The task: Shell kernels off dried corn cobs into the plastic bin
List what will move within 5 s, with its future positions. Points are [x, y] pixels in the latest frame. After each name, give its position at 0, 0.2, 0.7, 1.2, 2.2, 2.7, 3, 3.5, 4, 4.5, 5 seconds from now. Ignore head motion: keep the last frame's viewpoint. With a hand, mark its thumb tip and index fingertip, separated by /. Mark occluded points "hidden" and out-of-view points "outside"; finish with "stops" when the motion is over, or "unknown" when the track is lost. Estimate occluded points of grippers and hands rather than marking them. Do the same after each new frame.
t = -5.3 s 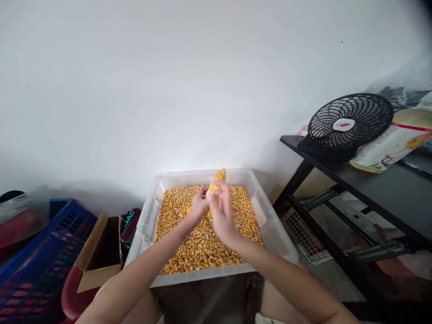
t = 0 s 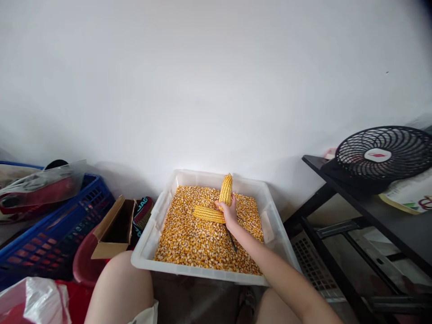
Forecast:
large yellow corn cob: [225, 192] [225, 191] [225, 192] [233, 179] [206, 189] [209, 194] stops
small green-handled pick tool: hidden hidden hidden [234, 213] [230, 211] [229, 210] [235, 186] [227, 191] [224, 196] [224, 201] [224, 201]
right hand: [220, 202]/[226, 193] [219, 202]/[227, 192] [219, 203]/[228, 193] [231, 190]/[236, 177] [228, 203]/[229, 203] [233, 213]/[231, 212] [233, 190]/[232, 188] [227, 190]/[226, 191] [224, 195]/[225, 197] [224, 200]/[224, 204] [223, 199]/[223, 204]

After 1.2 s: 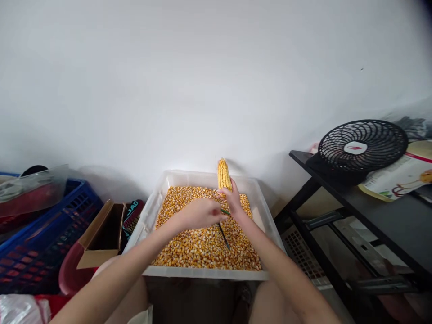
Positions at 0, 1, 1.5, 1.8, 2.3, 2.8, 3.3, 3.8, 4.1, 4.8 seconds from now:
large yellow corn cob: [224, 178] [197, 190] [200, 195] stops
small green-handled pick tool: [225, 212] [223, 211] [222, 210] [226, 185] [217, 191] [214, 196] [215, 201] [214, 201] [216, 198] [220, 193]
left hand: [217, 214]/[214, 210] [193, 173]/[201, 177] [198, 179]/[207, 184] [197, 178]/[206, 183] [195, 178]/[205, 180] [194, 177]/[204, 179] [201, 181]/[205, 185] [202, 183]/[207, 190] [209, 186]/[209, 191] [201, 181]/[205, 186]
right hand: [222, 190]/[227, 177] [220, 203]/[221, 203] [226, 213]/[225, 211] [224, 189]/[223, 188] [217, 190]/[216, 191] [215, 195]/[215, 197] [214, 200]/[215, 204] [214, 199]/[214, 204] [216, 193]/[216, 199] [223, 188]/[220, 195]

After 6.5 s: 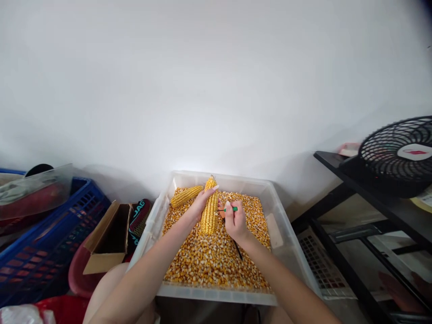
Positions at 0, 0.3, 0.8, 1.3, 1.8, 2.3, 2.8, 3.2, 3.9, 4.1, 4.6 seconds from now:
large yellow corn cob: [210, 206] [210, 206] [210, 205] [208, 203] [198, 196] [204, 207] stops
small green-handled pick tool: [227, 210] [228, 208] [229, 204] [232, 199] [215, 207] [221, 206] [232, 218] [241, 228] [226, 210] [222, 204] [215, 213]
left hand: [217, 187]/[218, 195] [218, 188]/[218, 194] [221, 190]/[218, 192] [212, 182]/[216, 193] [200, 178]/[203, 186] [205, 184]/[208, 194] [204, 187]/[207, 194] [203, 187]/[206, 193] stops
right hand: [228, 207]/[227, 211] [228, 204]/[228, 210] [231, 197]/[229, 204] [239, 193]/[232, 199] [217, 208]/[213, 210] [221, 207]/[227, 208] [234, 212]/[236, 207] [242, 217]/[243, 216] [234, 215]/[235, 218] [225, 206]/[225, 208] [214, 214]/[217, 219]

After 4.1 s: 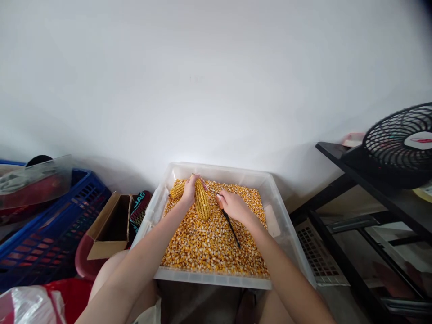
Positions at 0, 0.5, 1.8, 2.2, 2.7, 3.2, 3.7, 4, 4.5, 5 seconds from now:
large yellow corn cob: [202, 199] [202, 200] [202, 201] [201, 201] [204, 202] [210, 205] [204, 203] stops
small green-handled pick tool: [219, 195] [212, 204] [211, 208] [210, 208] [212, 210] stops
left hand: [199, 175]/[202, 180] [200, 177]/[202, 181] [205, 178]/[204, 184] [207, 179]/[205, 185] [212, 181]/[209, 187] [225, 194]/[222, 198] [208, 178]/[210, 187] [206, 177]/[208, 186] [211, 179]/[210, 186] [212, 181]/[211, 189]
right hand: [223, 197]/[223, 199] [212, 204]/[214, 209] [214, 211]/[213, 214] [211, 212]/[210, 215] [212, 209]/[214, 216] [217, 215]/[218, 220] [210, 211]/[215, 220] [211, 209]/[217, 217] stops

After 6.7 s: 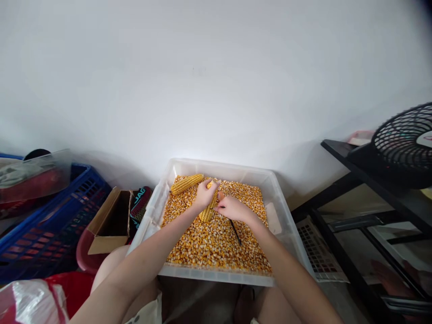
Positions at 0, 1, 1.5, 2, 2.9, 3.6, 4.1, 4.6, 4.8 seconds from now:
large yellow corn cob: [209, 203] [211, 201] [206, 200] [207, 202] [218, 200] [219, 200] [201, 193] [204, 198] [206, 200]
left hand: [220, 182]/[215, 189] [222, 181]/[219, 188] [214, 173]/[213, 183] [218, 179]/[214, 186] [231, 193]/[226, 195] [228, 200]/[227, 199] [204, 169]/[206, 178] [209, 173]/[209, 184] [215, 176]/[213, 187]

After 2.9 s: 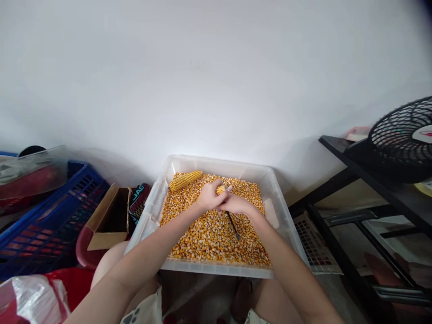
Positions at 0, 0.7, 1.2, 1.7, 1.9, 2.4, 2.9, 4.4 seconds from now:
large yellow corn cob: [216, 196] [217, 196] [199, 189] [202, 195] [204, 196] [212, 197] [201, 190] [202, 195]
left hand: [228, 189]/[224, 191] [226, 197]/[225, 195] [202, 166]/[204, 174] [207, 169]/[207, 181] [213, 172]/[211, 183] [226, 187]/[220, 192] [204, 169]/[206, 178] [200, 171]/[201, 178]
right hand: [219, 209]/[217, 212] [214, 206]/[211, 209] [211, 204]/[213, 211] [212, 203]/[214, 211] [213, 205]/[216, 213] [215, 208]/[211, 209] [212, 200]/[213, 208] [211, 205]/[211, 211]

